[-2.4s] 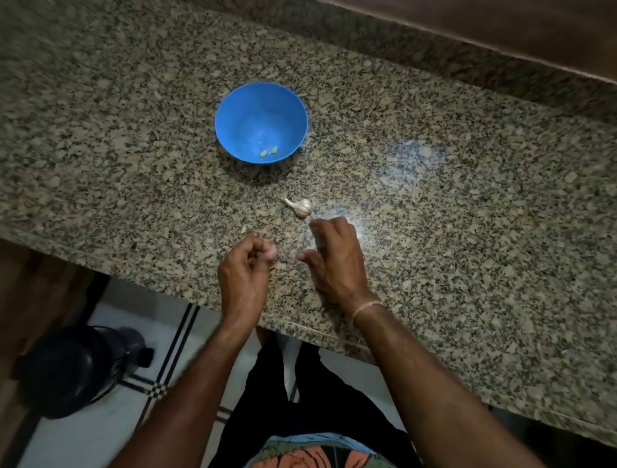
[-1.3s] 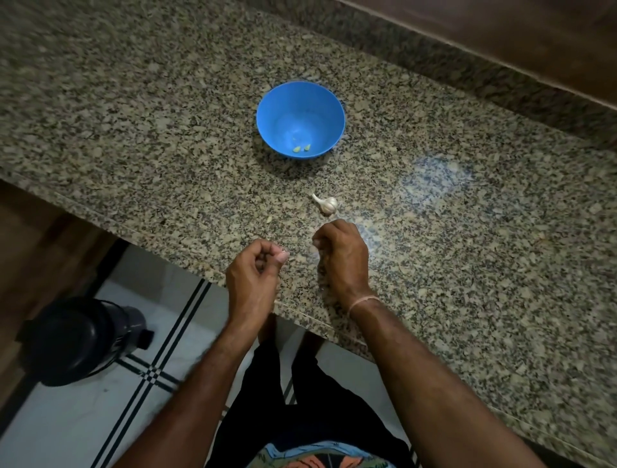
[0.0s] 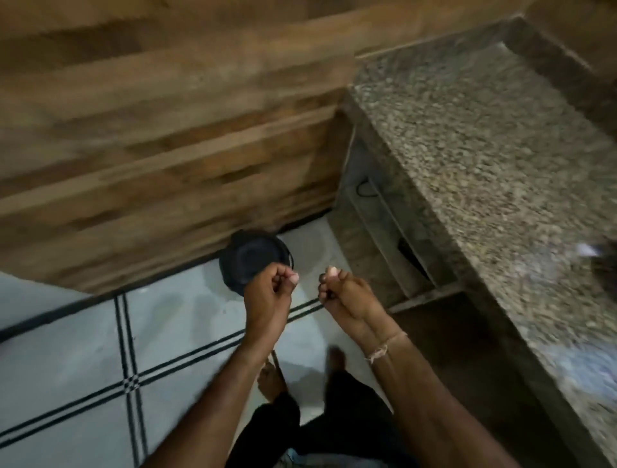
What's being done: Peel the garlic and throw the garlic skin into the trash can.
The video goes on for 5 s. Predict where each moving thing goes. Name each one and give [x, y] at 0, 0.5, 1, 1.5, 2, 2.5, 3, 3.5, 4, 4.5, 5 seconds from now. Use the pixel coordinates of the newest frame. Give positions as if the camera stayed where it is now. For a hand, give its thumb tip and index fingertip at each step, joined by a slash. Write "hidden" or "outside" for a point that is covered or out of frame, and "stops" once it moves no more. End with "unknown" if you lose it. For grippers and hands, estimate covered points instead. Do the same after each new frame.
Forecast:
garlic skin scraps: [331, 273] [255, 241] hidden hidden hidden hidden hidden hidden hidden hidden hidden
left hand: [295, 275]/[295, 279] [214, 252]/[215, 252] [251, 257]/[249, 259] [250, 261]/[251, 260] [255, 221]/[263, 235] [393, 253]/[386, 233] [608, 319]/[605, 301] [593, 331]/[600, 323] outside outside outside
right hand: [326, 280]/[324, 277] [254, 246]/[248, 244] [262, 255]/[260, 255] [263, 253]/[261, 253] [260, 224]/[253, 229] [411, 260]/[407, 258] outside outside outside outside outside

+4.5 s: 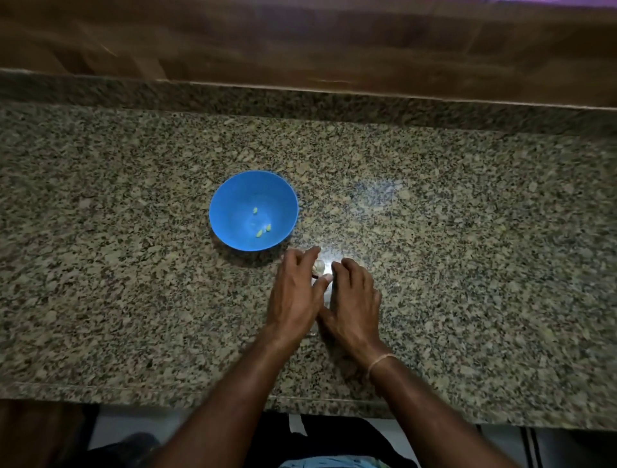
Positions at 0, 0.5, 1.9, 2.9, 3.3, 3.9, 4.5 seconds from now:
garlic bulb: [318, 267] [315, 281] [327, 288] [330, 283] [324, 290] [325, 297] [325, 303]
left hand: [327, 272]/[319, 249] [319, 286]/[320, 268] [334, 292]/[333, 272] [334, 287]/[329, 273] [327, 292]/[324, 276] [329, 297]/[326, 286] [331, 301]/[327, 293]
right hand: [314, 297]/[336, 264] [327, 291]/[328, 273] [338, 296]/[343, 284] [340, 289]/[340, 274] [333, 292]/[330, 278] [330, 290]/[328, 291] [329, 301]/[328, 301]

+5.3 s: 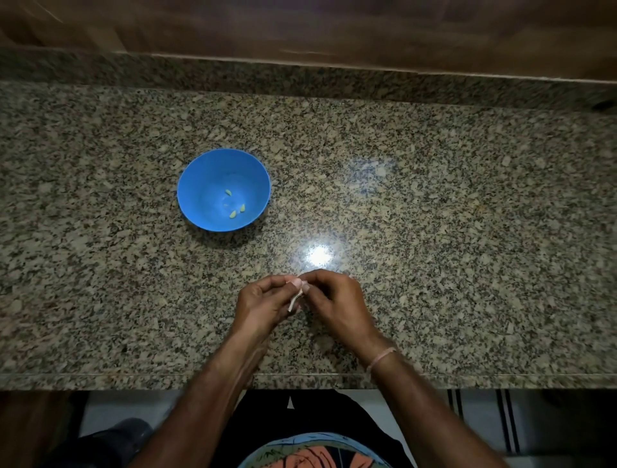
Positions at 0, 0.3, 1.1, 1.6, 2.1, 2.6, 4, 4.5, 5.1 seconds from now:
garlic bulb: [298, 287] [295, 288] [279, 267] stops
garlic clove with papery skin: hidden [308, 281] [292, 300] [291, 293] [289, 308] [287, 311] [287, 291] stops
left hand: [300, 283]/[298, 280] [300, 284]/[299, 280] [289, 293]/[288, 293] [289, 295]/[289, 290] [286, 304]/[283, 306] [281, 314]/[272, 287] [283, 293]/[284, 290] [282, 288]/[282, 290] [281, 282]/[283, 295]
right hand: [304, 282]/[298, 281] [307, 276]/[305, 281] [292, 301]/[294, 295] [307, 296]/[304, 285] [292, 311]/[292, 307] [291, 305]/[298, 308] [291, 294]/[291, 291] stops

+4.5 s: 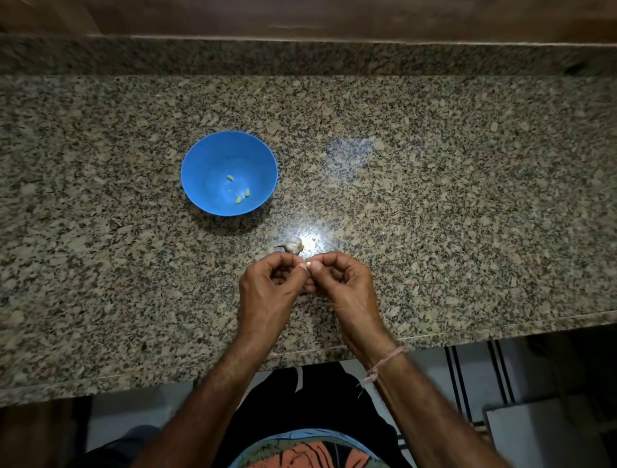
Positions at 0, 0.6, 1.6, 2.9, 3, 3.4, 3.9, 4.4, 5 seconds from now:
garlic clove with papery skin: [308, 264] [306, 267] [304, 266] [316, 281] [312, 280] [319, 284] [321, 281] [325, 277] [319, 277]
left hand: [304, 264]/[304, 266] [303, 258]/[305, 271] [300, 260]/[300, 266] [313, 278]/[313, 279] [310, 275]/[311, 279] [318, 281]/[320, 278] [318, 275]/[317, 275] [317, 277]/[321, 272] [316, 273]/[314, 278]
right hand: [312, 267]/[310, 265] [309, 268]/[307, 266] [307, 268]/[307, 267] [320, 281]/[320, 280] [327, 280]/[325, 278] [324, 280]/[326, 278] [329, 277]/[326, 274] [330, 274]/[332, 270] [332, 282]/[329, 276]

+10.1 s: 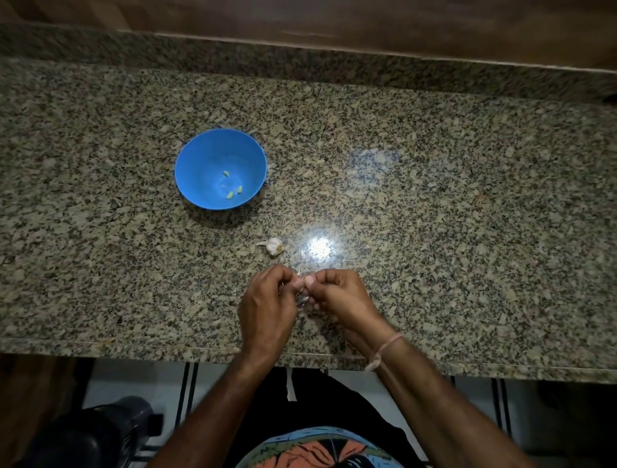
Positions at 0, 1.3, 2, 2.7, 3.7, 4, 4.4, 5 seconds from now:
garlic clove with papery skin: [303, 283] [293, 282] [290, 285] [297, 274] [298, 269] [299, 273] [292, 277] [292, 284]
left hand: [296, 273]/[292, 282] [286, 270]/[287, 279] [286, 275]/[292, 283] [294, 268]/[302, 275] [291, 258]/[295, 266] [295, 265]/[297, 275] [293, 273]/[296, 285] [285, 274]/[290, 289]
right hand: [306, 282]/[304, 286] [297, 281]/[293, 291] [295, 285]/[294, 284] [303, 272]/[301, 278] [300, 273]/[302, 270] [304, 275]/[305, 266] [297, 282]/[300, 271] [292, 294]/[297, 283]

